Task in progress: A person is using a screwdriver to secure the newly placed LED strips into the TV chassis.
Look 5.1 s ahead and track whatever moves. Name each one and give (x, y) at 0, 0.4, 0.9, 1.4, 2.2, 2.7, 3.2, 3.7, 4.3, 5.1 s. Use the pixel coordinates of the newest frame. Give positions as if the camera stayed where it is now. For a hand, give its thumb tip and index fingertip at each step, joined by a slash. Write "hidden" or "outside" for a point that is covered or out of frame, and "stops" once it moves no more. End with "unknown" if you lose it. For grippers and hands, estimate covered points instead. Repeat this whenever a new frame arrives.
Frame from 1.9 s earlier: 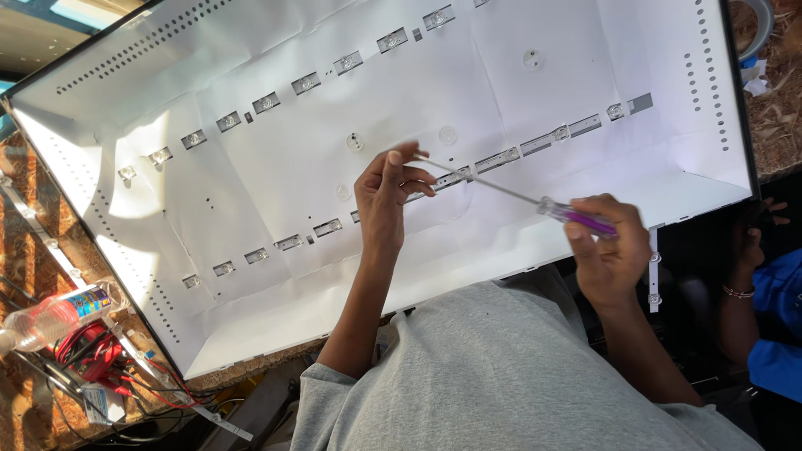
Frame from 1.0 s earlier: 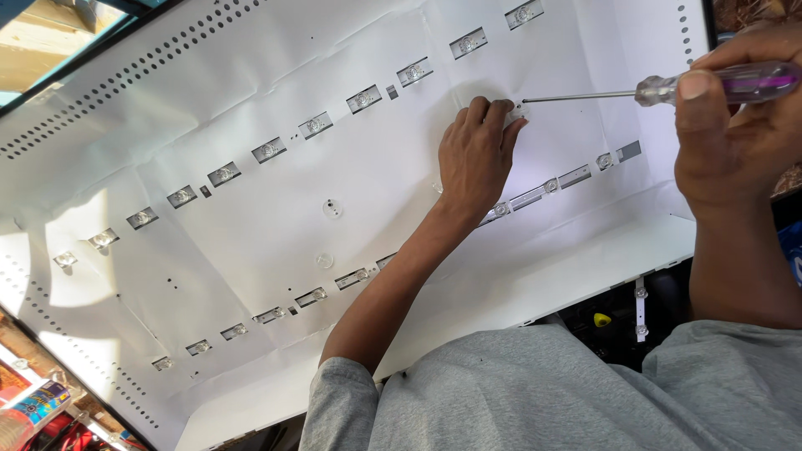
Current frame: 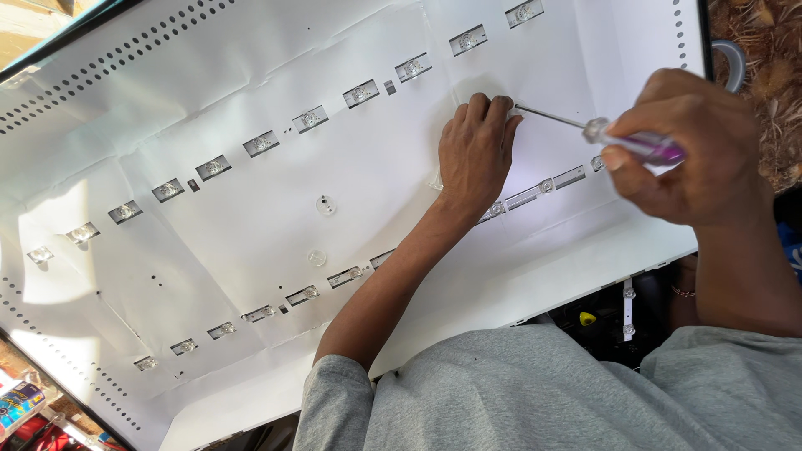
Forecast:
screwdriver with clear purple handle: (597, 130) (608, 109) (589, 102) (574, 107) (555, 112) (583, 99) (586, 89) (582, 89) (686, 123) (669, 251)
left hand: (513, 114)/(503, 115) (511, 111)/(502, 115) (514, 108)/(500, 115) (499, 116)/(501, 116) (520, 101)/(505, 98) (522, 111)/(507, 110) (518, 106)/(503, 109) (521, 107)/(504, 109) (518, 104)/(505, 109) (378, 120)/(338, 87)
right hand: (607, 146)/(618, 128) (616, 103)/(655, 98) (584, 69)/(629, 90) (592, 83)/(582, 91) (556, 25)/(564, 27) (578, 76)/(600, 43) (629, 78)/(585, 45) (590, 46)/(610, 58) (729, 104)/(736, 109) (747, 270)/(714, 259)

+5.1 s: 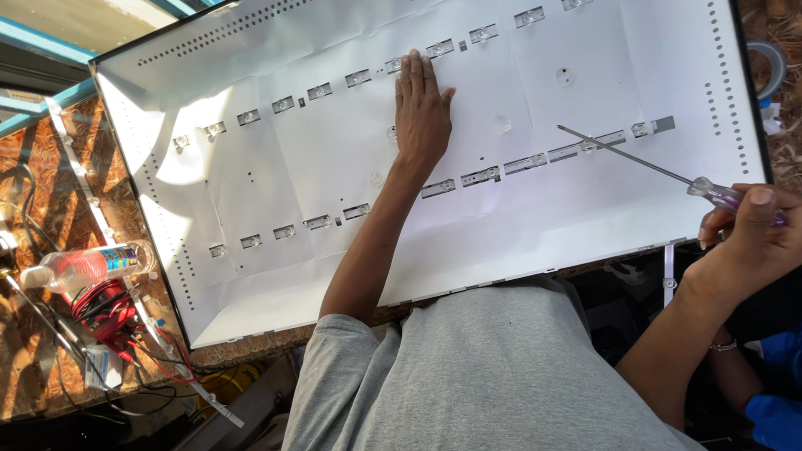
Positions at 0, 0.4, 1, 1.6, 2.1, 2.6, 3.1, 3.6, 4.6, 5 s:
screwdriver with clear purple handle: (695, 185) (684, 182) (670, 178) (674, 181) (663, 179) (660, 171) (658, 163) (665, 172) (667, 195) (609, 223)
clear plastic support peg: (375, 179) (375, 179) (375, 179) (375, 179) (390, 185) (359, 174) stops
left hand: (450, 88)/(425, 57) (409, 100)/(405, 79) (329, 164)/(347, 149) (367, 183)/(373, 185) (380, 195)/(383, 192) (354, 188)/(363, 174) (264, 197)/(264, 160) (203, 184)/(204, 182) (302, 181)/(308, 190) (410, 206)/(421, 207)
right hand: (766, 186)/(742, 200) (753, 183)/(729, 195) (716, 193)/(705, 190) (725, 209)/(700, 223) (711, 195)/(692, 211) unknown

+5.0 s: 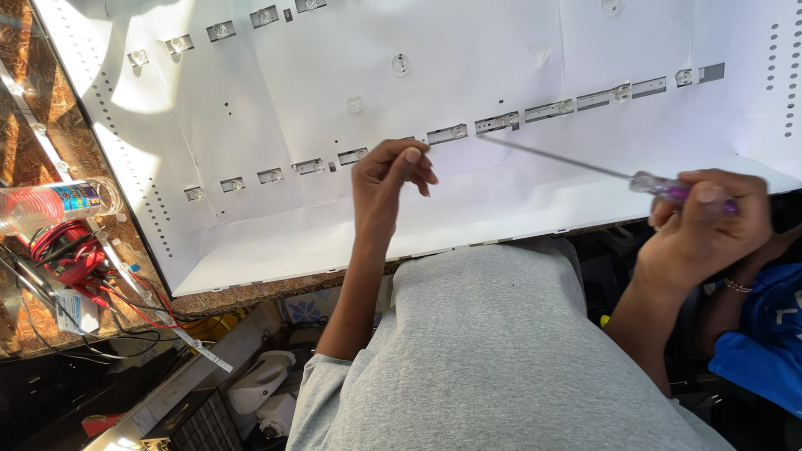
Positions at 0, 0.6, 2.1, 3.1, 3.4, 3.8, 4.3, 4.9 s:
screwdriver with clear purple handle: (635, 180) (570, 197) (565, 193) (549, 184) (538, 190) (534, 193) (542, 189) (581, 203)
left hand: (412, 149)/(424, 151) (416, 154)/(432, 166) (421, 161)/(432, 176) (404, 160)/(417, 181) (398, 161)/(411, 182) (395, 166)/(409, 184) (397, 166)/(413, 179) (429, 172)/(435, 190)
right hand: (710, 183)/(691, 186) (627, 194)/(612, 194) (610, 189)/(605, 189) (585, 191)/(586, 181) (572, 201)/(568, 193) (568, 204)/(562, 193) (580, 200)/(579, 188) (597, 207)/(597, 193)

